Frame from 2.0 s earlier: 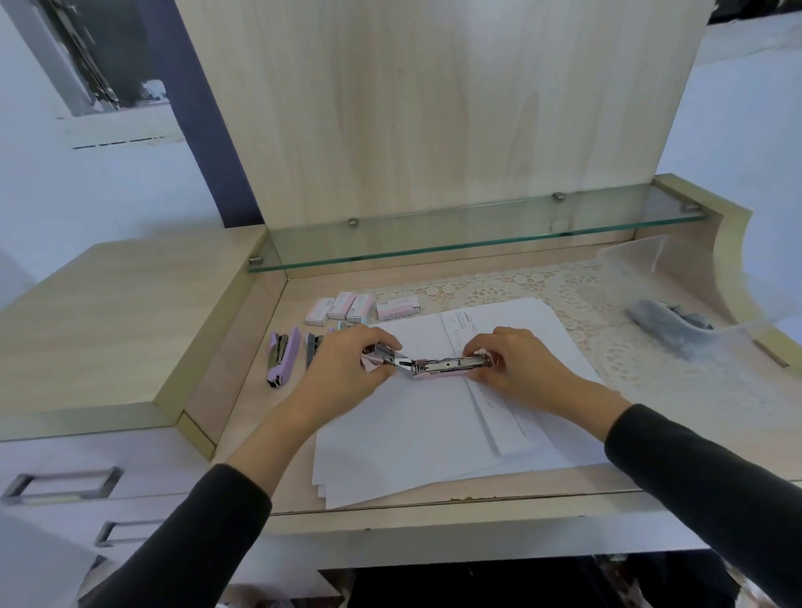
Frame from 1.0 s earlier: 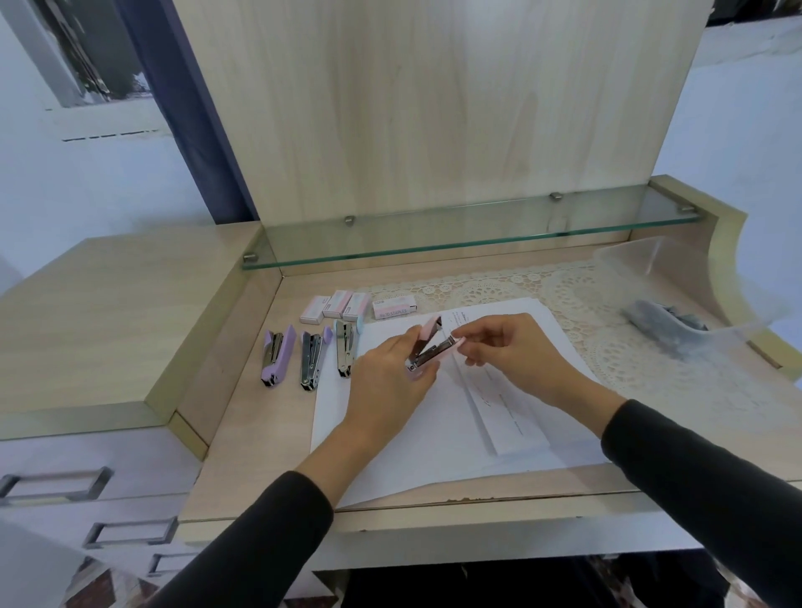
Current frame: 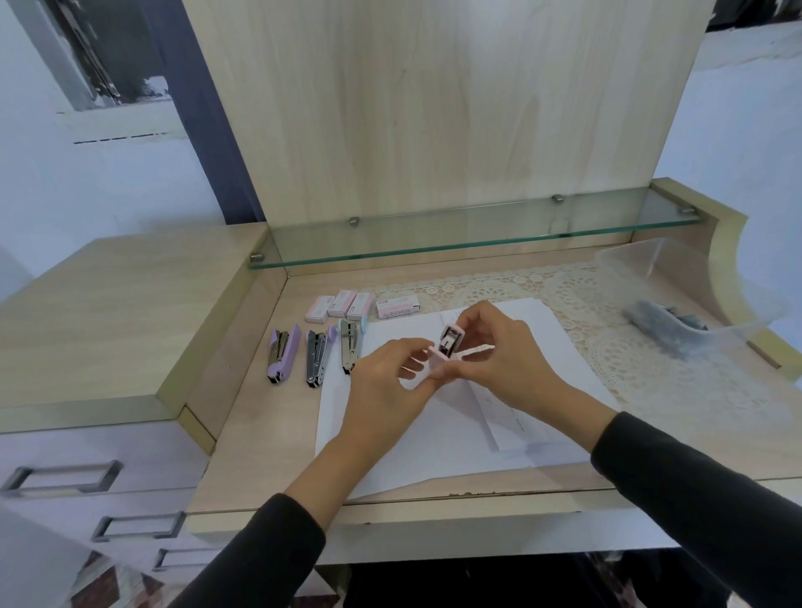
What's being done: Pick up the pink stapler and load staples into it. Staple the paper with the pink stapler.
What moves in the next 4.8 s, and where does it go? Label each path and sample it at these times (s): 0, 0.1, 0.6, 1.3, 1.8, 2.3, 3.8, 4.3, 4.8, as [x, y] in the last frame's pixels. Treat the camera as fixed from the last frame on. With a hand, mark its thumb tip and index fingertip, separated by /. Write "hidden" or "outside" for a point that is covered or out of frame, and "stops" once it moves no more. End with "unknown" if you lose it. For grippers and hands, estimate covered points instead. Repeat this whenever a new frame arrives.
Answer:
pink stapler: [444, 347] [435, 347] [492, 331] [557, 346] [518, 341] [506, 347] [503, 348] [508, 352] [508, 354]
folded white paper sheet: [429, 416] [429, 416] [429, 416] [436, 403] [437, 403] [430, 397] stops
left hand: [446, 369]/[430, 342] [433, 360]/[427, 348] [437, 332]/[433, 312] [477, 358]/[458, 284] [477, 354]/[455, 280] [477, 346]/[450, 268] [477, 348]/[445, 271] stops
right hand: [429, 368]/[452, 332] [429, 370]/[439, 325] [486, 314]/[496, 312] [529, 325]/[521, 337] [494, 340]/[498, 331] [481, 355]/[484, 348] [476, 358]/[512, 359] [484, 368]/[504, 357] [485, 368]/[506, 362]

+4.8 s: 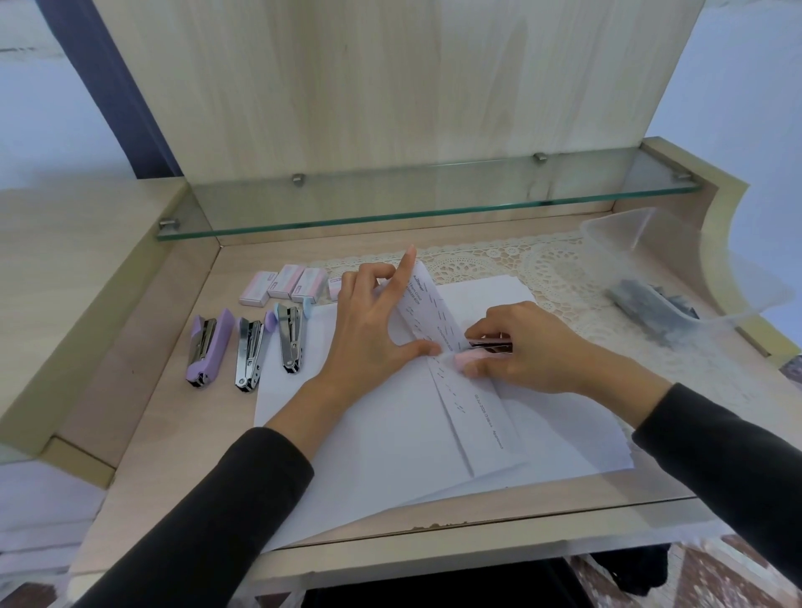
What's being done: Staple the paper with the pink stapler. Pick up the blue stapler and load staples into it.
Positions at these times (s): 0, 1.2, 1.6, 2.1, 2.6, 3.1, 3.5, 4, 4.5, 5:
pink stapler: [484, 352] [571, 321] [564, 299] [555, 295] [569, 317] stops
blue stapler: [292, 336] [292, 336] [292, 336] [292, 336] [292, 336] [292, 336] [306, 322] [356, 348] [378, 337] [412, 360]
left hand: [445, 337]/[406, 247] [459, 366]/[462, 353] [458, 375]/[464, 347] [458, 378]/[459, 368] [325, 329]/[326, 320] [271, 318]/[265, 355] [300, 326]/[288, 335] [352, 360]/[349, 319] [369, 330]/[373, 322] [416, 347]/[411, 335]
right hand: [455, 364]/[481, 359] [555, 324]/[574, 332] [549, 289]/[573, 303] [527, 292]/[540, 267] [446, 362]/[427, 333] [450, 377]/[434, 364] [452, 374]/[436, 361] [451, 369]/[433, 352] [443, 343]/[436, 318] [422, 340]/[423, 330]

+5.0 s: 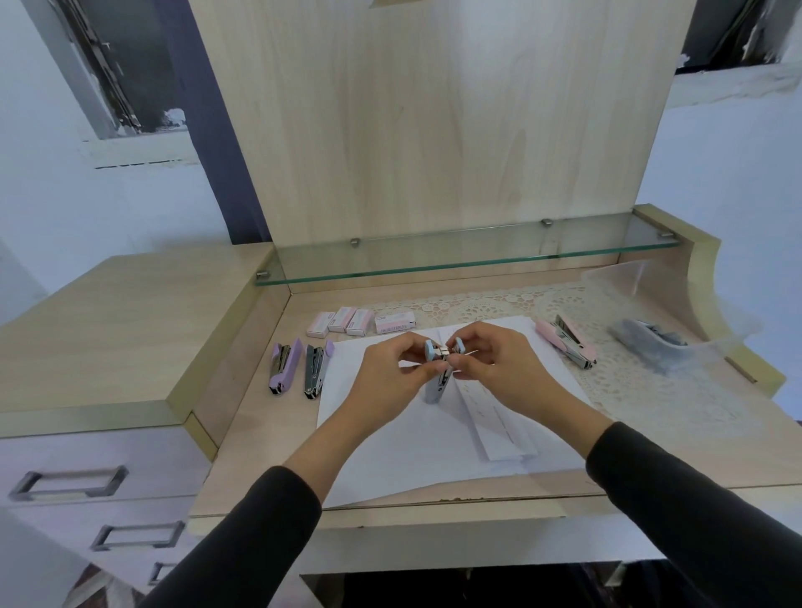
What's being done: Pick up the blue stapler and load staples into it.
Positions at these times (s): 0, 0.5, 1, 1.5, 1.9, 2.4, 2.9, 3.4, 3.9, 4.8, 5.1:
blue stapler: [440, 370] [438, 370] [443, 376] [433, 392] [444, 393] [458, 392] [440, 393] [427, 394] [430, 394] [424, 395] [424, 397]
left hand: [443, 361]/[439, 352] [436, 359]/[433, 351] [426, 362]/[426, 356] [399, 386]/[403, 370] [431, 403]/[465, 384] [438, 394]/[458, 387] [430, 394]/[444, 381] [446, 385]/[445, 378] [425, 399]/[421, 371] [412, 397]/[417, 389] [414, 398]/[418, 391]
right hand: [448, 356]/[448, 348] [446, 354]/[442, 353] [460, 359]/[453, 360] [482, 380]/[483, 371] [474, 394]/[472, 384] [474, 395]/[474, 384] [473, 394]/[474, 383] [477, 395]/[476, 385] [475, 393]/[475, 383] [461, 400]/[451, 395] [455, 390]/[451, 383]

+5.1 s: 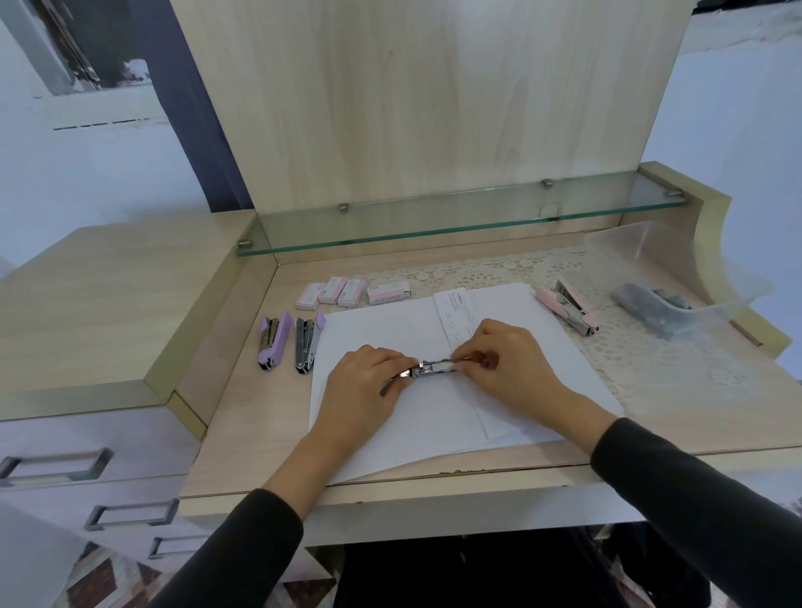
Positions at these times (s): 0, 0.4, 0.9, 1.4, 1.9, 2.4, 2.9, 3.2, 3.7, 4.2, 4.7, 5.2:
blue stapler: [421, 369] [418, 369] [414, 366] [416, 368] [422, 364] [416, 361] [416, 360] [416, 360] [420, 363] [402, 370] [410, 368] [410, 368]
strip of metal staples: hidden hidden [425, 361] [434, 361] [460, 344] [512, 280] [656, 254] hidden hidden hidden hidden hidden
left hand: [410, 370]/[414, 363] [408, 371]/[412, 362] [405, 370]/[405, 363] [406, 370]/[409, 361] [404, 374]/[405, 364] [403, 375]/[402, 364] [400, 376]/[403, 364] [404, 375]/[404, 363] [411, 364]/[410, 359] [370, 299]/[377, 289] [383, 291]/[382, 270] [377, 304]/[378, 281]
right hand: [453, 361]/[448, 354] [457, 359]/[454, 362] [430, 358]/[435, 363] [441, 360]/[443, 365] [470, 344]/[476, 345] [526, 282]/[520, 275] [690, 255]/[657, 259] [685, 265]/[663, 272] [543, 274]/[535, 273] [439, 347]/[432, 343] [430, 301]/[422, 283] [408, 301]/[405, 283]

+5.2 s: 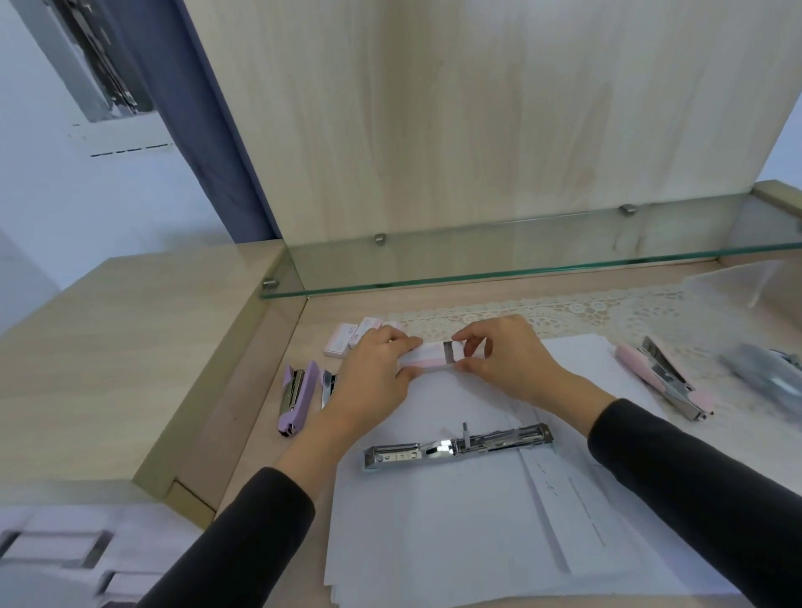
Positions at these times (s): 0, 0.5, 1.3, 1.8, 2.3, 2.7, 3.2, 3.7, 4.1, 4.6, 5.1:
small pink staple box: [426, 356] [422, 366] [421, 365] [422, 365] [422, 368] [432, 367] [430, 361] [422, 340] [424, 341] [421, 347] [421, 347]
strip of metal staples: [449, 352] [448, 362] [447, 359] [482, 333] hidden hidden hidden hidden [506, 367] [532, 409] [535, 420]
left hand: [416, 358]/[418, 328] [416, 369]/[415, 340] [413, 368]/[415, 340] [414, 368]/[415, 340] [415, 371]/[415, 344] [426, 372]/[424, 343] [426, 365]/[424, 337] [418, 337]/[421, 317] [424, 338]/[426, 330] [462, 439]/[456, 406] [465, 455]/[458, 448]
right hand: [453, 357]/[450, 333] [465, 369]/[461, 343] [458, 350]/[451, 360] [481, 334]/[481, 325] [472, 361]/[476, 357] [460, 363]/[463, 359] [457, 359]/[459, 355] [491, 355]/[482, 355] [516, 365]/[501, 359] [540, 404]/[528, 405] [546, 411]/[532, 410]

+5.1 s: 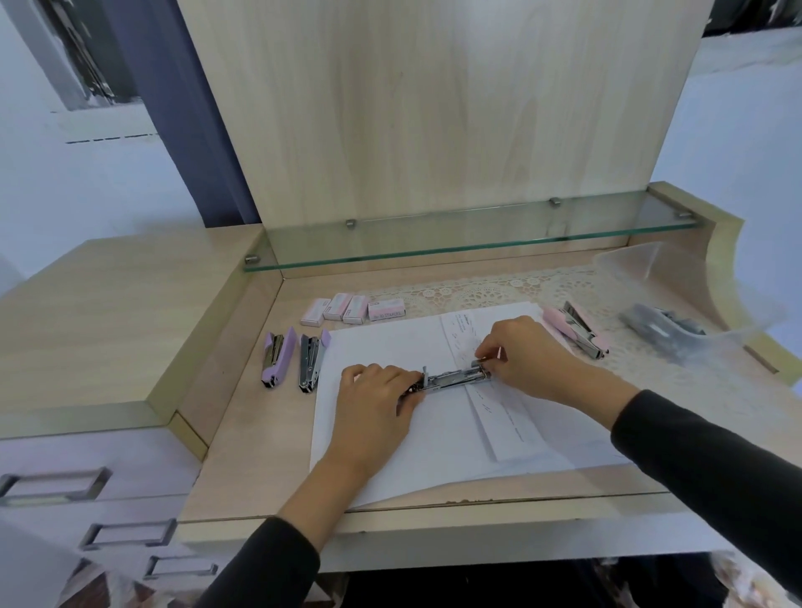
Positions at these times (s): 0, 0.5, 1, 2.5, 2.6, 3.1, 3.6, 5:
strip of metal staples: [479, 364] [444, 381] [441, 382] [437, 386] [445, 383] [450, 383] [449, 383] hidden
left hand: [421, 390]/[417, 388] [423, 392]/[420, 387] [422, 390]/[419, 386] [422, 390]/[421, 384] [422, 389]/[420, 384] [420, 387]/[417, 379] [409, 383]/[426, 359] [394, 370]/[388, 341]
right hand: [486, 355]/[477, 356] [448, 381]/[435, 371] [449, 389]/[439, 371] [451, 392]/[444, 385] [463, 389]/[458, 381] [472, 387]/[465, 366] [467, 386]/[462, 374] [450, 371]/[452, 357]

